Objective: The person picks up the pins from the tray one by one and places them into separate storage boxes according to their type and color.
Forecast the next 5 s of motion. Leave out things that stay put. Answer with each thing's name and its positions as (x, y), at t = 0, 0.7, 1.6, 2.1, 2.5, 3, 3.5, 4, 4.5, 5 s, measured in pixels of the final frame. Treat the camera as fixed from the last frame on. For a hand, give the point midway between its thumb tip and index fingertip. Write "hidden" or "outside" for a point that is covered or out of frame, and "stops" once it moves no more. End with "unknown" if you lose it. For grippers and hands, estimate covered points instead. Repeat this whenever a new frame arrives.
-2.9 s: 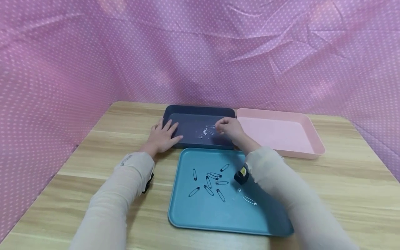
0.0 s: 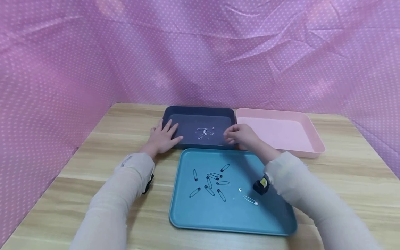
right hand: (222, 135) (232, 150) (242, 174) (247, 185) (251, 190) (251, 198) (252, 199) (252, 199) (252, 201) (252, 198)

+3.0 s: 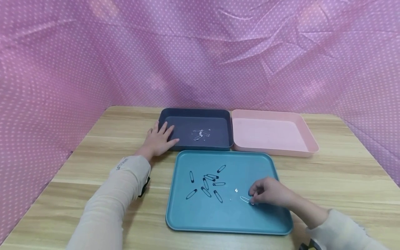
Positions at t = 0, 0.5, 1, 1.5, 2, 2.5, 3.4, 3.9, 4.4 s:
silver safety pin: (247, 201) (246, 200) (246, 200) (247, 200) (246, 199) (237, 181) (219, 131) (211, 126) (208, 126)
right hand: (247, 198) (248, 199) (247, 198) (247, 201) (248, 198) (239, 180) (220, 136) (211, 129) (207, 129)

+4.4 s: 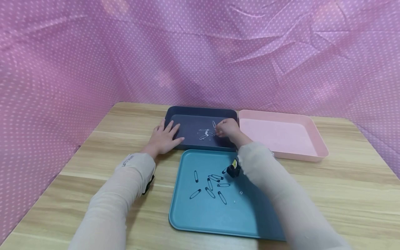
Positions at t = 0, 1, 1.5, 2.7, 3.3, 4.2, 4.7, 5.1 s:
right hand: (213, 129) (212, 131) (213, 132) (230, 154) (236, 174) (239, 190) stops

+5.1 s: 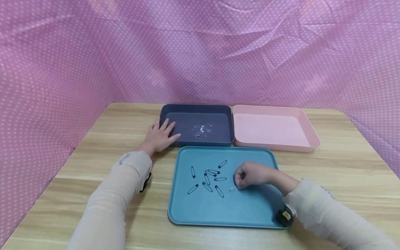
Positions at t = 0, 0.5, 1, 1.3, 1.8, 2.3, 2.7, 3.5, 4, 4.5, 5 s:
silver safety pin: (234, 187) (228, 175) (224, 155) (221, 144) (218, 131) (209, 126) (204, 125) (196, 128) (195, 130) hidden hidden
right hand: (235, 186) (231, 173) (224, 153) (222, 143) (220, 130) (211, 125) (205, 122) (197, 125) (196, 125) (201, 123) (210, 122)

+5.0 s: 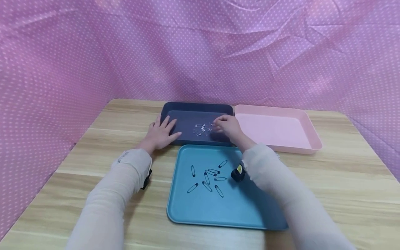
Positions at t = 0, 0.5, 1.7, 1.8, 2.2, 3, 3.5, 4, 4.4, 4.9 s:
right hand: (212, 122) (225, 123) (270, 130) (274, 130) (285, 132) (295, 134) stops

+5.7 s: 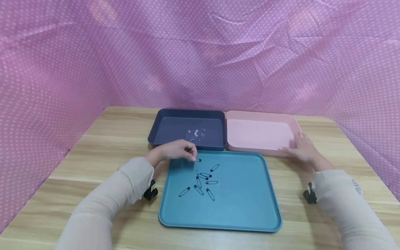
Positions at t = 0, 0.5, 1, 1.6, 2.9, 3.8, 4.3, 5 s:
black safety pin: (197, 160) (213, 146) (229, 135) (247, 133) (256, 141) (252, 142) (249, 138) (249, 138)
left hand: (192, 159) (208, 145) (224, 135) (241, 133) (248, 139) (247, 136) (242, 129) (226, 137)

